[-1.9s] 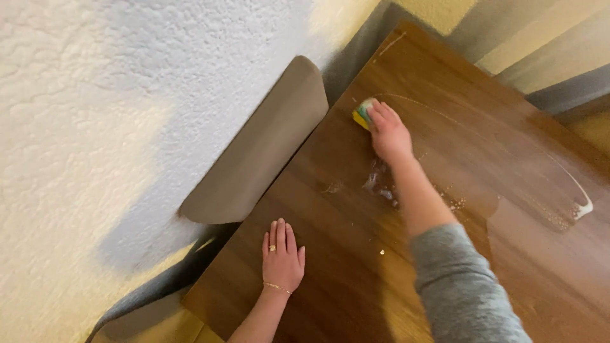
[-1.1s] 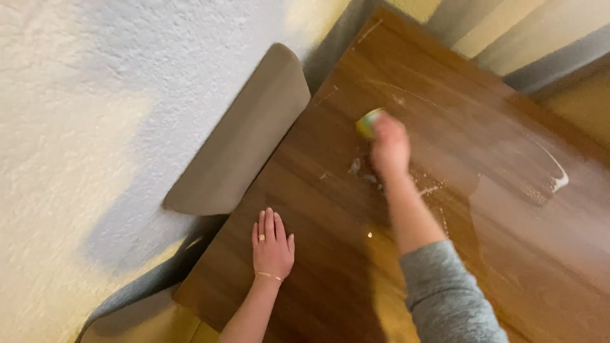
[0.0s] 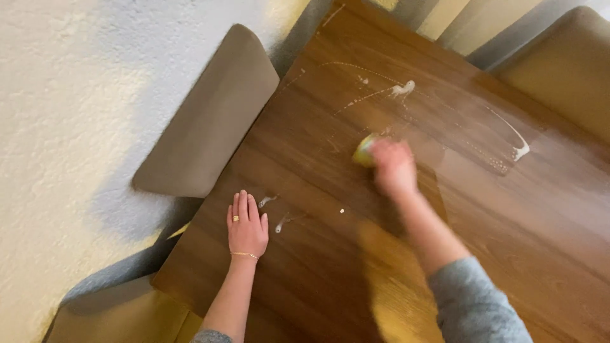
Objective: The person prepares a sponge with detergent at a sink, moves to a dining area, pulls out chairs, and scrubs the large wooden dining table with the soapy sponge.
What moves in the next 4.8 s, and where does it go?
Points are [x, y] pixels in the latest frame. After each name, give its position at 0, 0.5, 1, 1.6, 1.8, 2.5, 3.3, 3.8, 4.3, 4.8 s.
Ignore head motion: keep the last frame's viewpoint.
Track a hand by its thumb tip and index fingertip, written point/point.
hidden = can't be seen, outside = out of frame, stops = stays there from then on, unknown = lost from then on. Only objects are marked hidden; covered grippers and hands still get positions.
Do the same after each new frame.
yellow and green sponge: [367, 151] [338, 210] [460, 133] [435, 191] [488, 158] [386, 247] [170, 267] [248, 341] [189, 267] [250, 299]
left hand: [265, 215]/[250, 196] [264, 215]/[250, 197] [264, 216]/[250, 197] [262, 214]/[249, 195] [261, 213]/[248, 195] [235, 270]/[229, 253] [215, 339]/[214, 322] outside/[256, 337] [188, 281]/[182, 266] [245, 312]/[247, 303]
right hand: [378, 158]/[371, 148] [348, 222]/[340, 209] [467, 144]/[466, 132] [447, 200]/[439, 186] [487, 175]/[488, 156] [375, 257]/[388, 247] [194, 275]/[170, 263] [260, 340]/[252, 340] [333, 308]/[323, 295] [385, 295]/[378, 284]

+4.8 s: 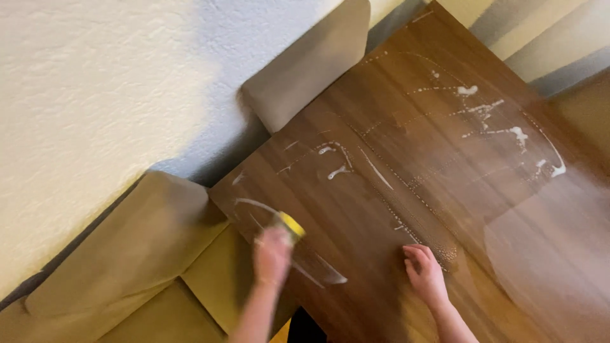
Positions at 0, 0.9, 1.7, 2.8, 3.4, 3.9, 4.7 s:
yellow and green sponge: [290, 228] [298, 149] hidden [335, 276] [335, 315] [274, 239] outside
left hand: [283, 237]/[286, 232] [297, 156]/[296, 147] [389, 227]/[387, 222] [342, 282]/[345, 275] [340, 330]/[348, 313] [275, 247]/[278, 239] outside
right hand: [408, 261]/[404, 250] [451, 286]/[458, 274] [391, 235]/[385, 219] [350, 282]/[345, 274] [348, 329]/[343, 314] [281, 244]/[283, 242] outside

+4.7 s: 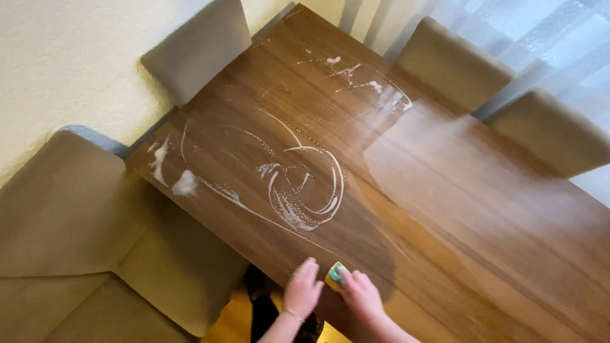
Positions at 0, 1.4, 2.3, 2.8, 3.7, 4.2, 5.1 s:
yellow and green sponge: [336, 276] [383, 200] [365, 141] [425, 165] [384, 124] [488, 146] [469, 120]
left hand: [321, 282]/[318, 265] [313, 205]/[318, 166] [318, 206]/[320, 162] stops
right hand: [340, 289]/[341, 272] [380, 210]/[383, 209] [363, 153]/[368, 139] [422, 174]/[424, 171] [380, 132]/[386, 123] [483, 150]/[487, 152] [467, 129]/[468, 126]

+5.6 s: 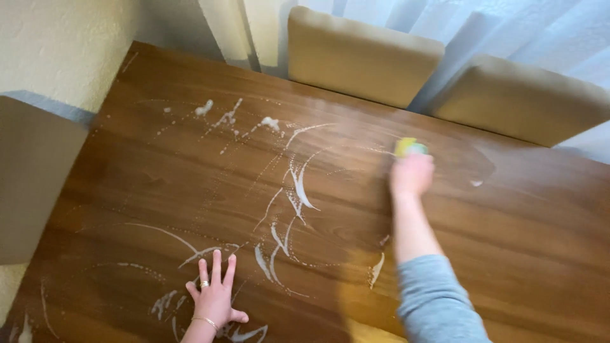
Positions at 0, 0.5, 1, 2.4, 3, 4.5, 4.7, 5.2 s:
yellow and green sponge: [410, 149] [424, 187] [429, 206] [327, 291] [417, 340] outside outside [589, 197]
left hand: [248, 322]/[232, 257] [246, 320]/[230, 256] [245, 319]/[229, 255] [327, 301]/[338, 295] outside/[420, 339] outside outside [570, 202]/[584, 194]
right hand: [409, 161]/[410, 164] [427, 196]/[425, 194] [426, 222]/[427, 212] [416, 339]/[428, 319] outside [584, 327]/[605, 308] [584, 328]/[603, 309] [589, 327]/[609, 307]

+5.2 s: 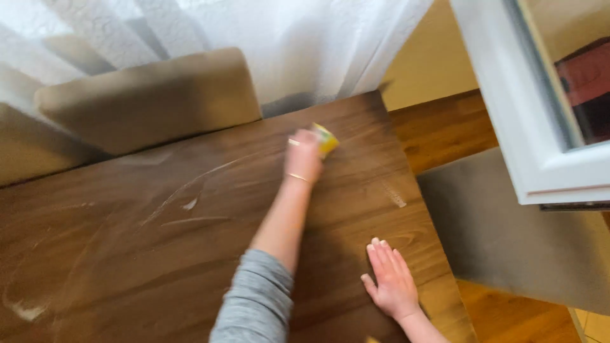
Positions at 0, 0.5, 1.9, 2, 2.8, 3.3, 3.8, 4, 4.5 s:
yellow and green sponge: [322, 140] [78, 200] [211, 204] [286, 205] [346, 246] [317, 290] [388, 288] [322, 287] [438, 306]
left hand: [312, 154]/[315, 141] [85, 209]/[67, 202] [215, 215]/[211, 215] [283, 220]/[279, 212] [346, 255]/[345, 247] [290, 332]/[282, 314] outside/[278, 305] stops
right hand: [363, 276]/[370, 246] [364, 275]/[370, 245] [361, 271]/[367, 243] [359, 271]/[367, 244] [361, 273]/[370, 246] [326, 300]/[326, 293] [393, 288]/[396, 304] [330, 303]/[319, 286] [434, 323]/[441, 301]

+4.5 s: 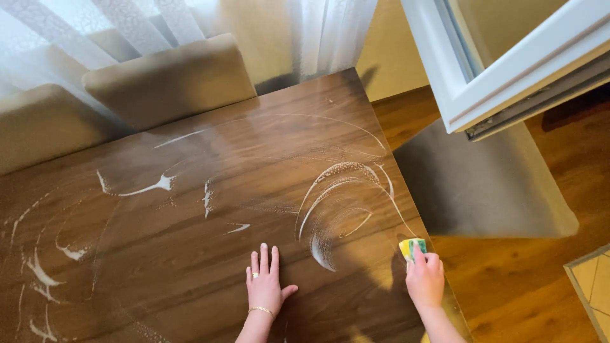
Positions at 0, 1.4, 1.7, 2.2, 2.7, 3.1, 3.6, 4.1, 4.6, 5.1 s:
yellow and green sponge: [413, 250] [218, 214] [360, 188] [326, 231] [115, 301] [145, 311] [335, 256] [302, 293] [380, 288] [384, 269]
left hand: [295, 289]/[274, 249] [299, 293]/[278, 251] [270, 308]/[251, 270] outside outside outside outside outside outside outside
right hand: [410, 264]/[416, 245] [214, 211]/[226, 219] [364, 185]/[366, 202] [320, 237]/[326, 226] [120, 310]/[112, 296] [159, 319]/[143, 307] [328, 269]/[331, 256] [309, 303]/[300, 286] [384, 295]/[382, 282] [395, 278]/[389, 260]

